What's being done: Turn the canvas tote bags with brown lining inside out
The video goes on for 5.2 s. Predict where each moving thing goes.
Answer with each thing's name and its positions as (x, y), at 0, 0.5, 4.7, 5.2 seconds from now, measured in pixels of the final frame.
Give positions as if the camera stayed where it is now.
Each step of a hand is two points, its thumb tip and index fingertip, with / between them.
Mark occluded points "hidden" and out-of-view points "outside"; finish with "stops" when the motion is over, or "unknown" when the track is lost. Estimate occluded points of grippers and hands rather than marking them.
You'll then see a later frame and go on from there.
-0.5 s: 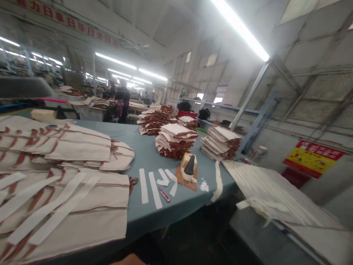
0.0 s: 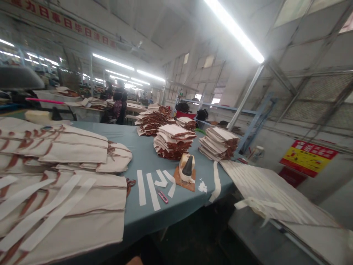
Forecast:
white fabric strip: (60, 213) (60, 213) (74, 216) (99, 209)

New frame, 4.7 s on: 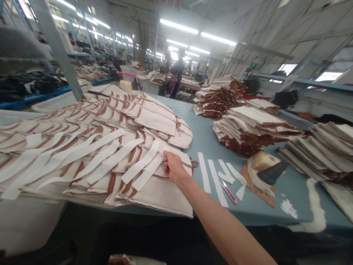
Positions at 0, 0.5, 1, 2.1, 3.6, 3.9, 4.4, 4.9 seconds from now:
white fabric strip: (151, 169) (191, 188) outside outside outside outside outside outside
right hand: (161, 149)/(160, 152) (192, 193)/(192, 192) outside outside outside outside outside outside

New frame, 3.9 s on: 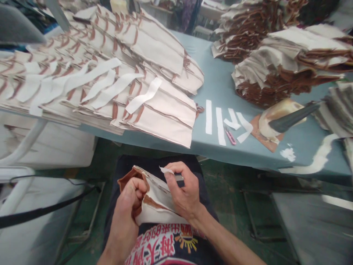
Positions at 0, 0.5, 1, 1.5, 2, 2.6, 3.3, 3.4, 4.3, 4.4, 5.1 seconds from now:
canvas tote bag with brown lining: (156, 199) (149, 202) (147, 194) (145, 199) (145, 197) (142, 182) (139, 184) (138, 185) (162, 225) (166, 231) (163, 220)
white fabric strip: (168, 172) (168, 179) (164, 200) (160, 191) (157, 187) (158, 187) (159, 193) (159, 195) (163, 204) (163, 209) (161, 203)
left hand: (137, 180)/(145, 195) (147, 208)/(150, 220) (151, 184)/(161, 192) (150, 184)/(158, 187) (147, 182)/(156, 184) (158, 186)/(162, 195) (150, 190)/(156, 200) (150, 192)/(158, 200) (153, 189)/(155, 212) (153, 192)/(156, 215) (144, 183)/(152, 187)
right hand: (165, 173)/(165, 177) (164, 173)/(167, 181) (163, 195)/(168, 205) (159, 184)/(165, 193) (158, 181)/(161, 188) (158, 181)/(162, 189) (157, 187)/(163, 192) (158, 188)/(163, 193) (162, 179)/(158, 168) (157, 193)/(151, 175) (159, 185)/(171, 190)

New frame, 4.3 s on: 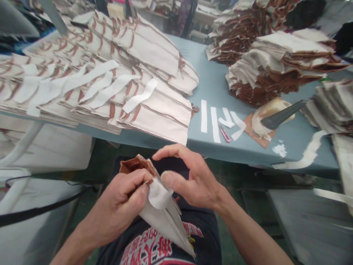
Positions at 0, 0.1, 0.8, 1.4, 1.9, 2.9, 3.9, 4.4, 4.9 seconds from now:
canvas tote bag with brown lining: (157, 213) (161, 218) (158, 210) (165, 204) (160, 201) (162, 207) (146, 200) (159, 216) (139, 208)
white fabric strip: (159, 195) (158, 199) (157, 194) (162, 205) (158, 211) (162, 209) (165, 226) (138, 227) (111, 229)
left hand: (149, 181)/(151, 203) (149, 183)/(152, 205) (140, 177)/(148, 180) (150, 181)/(154, 190) (139, 186)/(146, 197) unknown
right hand: (157, 171)/(153, 162) (152, 184)/(146, 168) (155, 179)/(166, 182) (154, 186)/(158, 191) (163, 197)/(163, 200) (163, 185)/(165, 193) (174, 174)/(164, 183) (131, 184)/(138, 190) (156, 184)/(164, 187)

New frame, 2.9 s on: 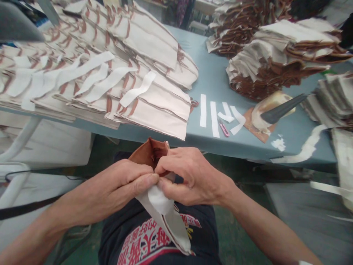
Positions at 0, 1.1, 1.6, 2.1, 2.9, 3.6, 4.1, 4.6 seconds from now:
canvas tote bag with brown lining: (160, 199) (144, 192) (157, 207) (137, 200) (163, 194) (160, 194) (158, 195) (152, 197)
white fabric strip: (160, 201) (163, 216) (136, 218) (110, 220) hidden hidden hidden hidden
right hand: (161, 178)/(163, 185) (171, 166)/(161, 176) (129, 177)/(136, 184) (153, 177)/(162, 179) (161, 172)/(170, 173) (162, 171)/(168, 177) (160, 173)/(162, 177) (153, 170)/(157, 177)

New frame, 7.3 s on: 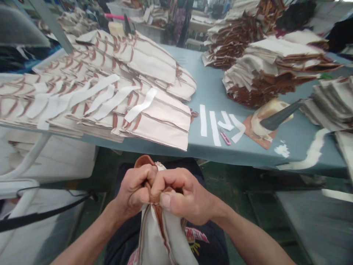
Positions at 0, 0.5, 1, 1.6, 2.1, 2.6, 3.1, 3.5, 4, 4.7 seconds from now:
canvas tote bag with brown lining: (161, 221) (169, 203) (158, 203) (176, 199) (168, 201) (173, 208) (166, 205) (168, 207) (163, 212) (156, 213)
left hand: (157, 192)/(148, 194) (175, 185)/(149, 196) (140, 194)/(129, 212) (158, 180)/(167, 186) (160, 175)/(159, 189) (158, 176)/(164, 190) (160, 179)/(164, 185) (162, 186)/(162, 199) (150, 188)/(150, 204) (146, 188)/(145, 200)
right hand: (157, 206)/(164, 206) (170, 184)/(171, 192) (177, 191)/(184, 182) (173, 196)/(182, 190) (175, 185)/(177, 184) (175, 176)/(175, 180) (171, 182)/(172, 184) (174, 190)/(174, 192) (171, 198)/(175, 203) (159, 191)/(161, 200)

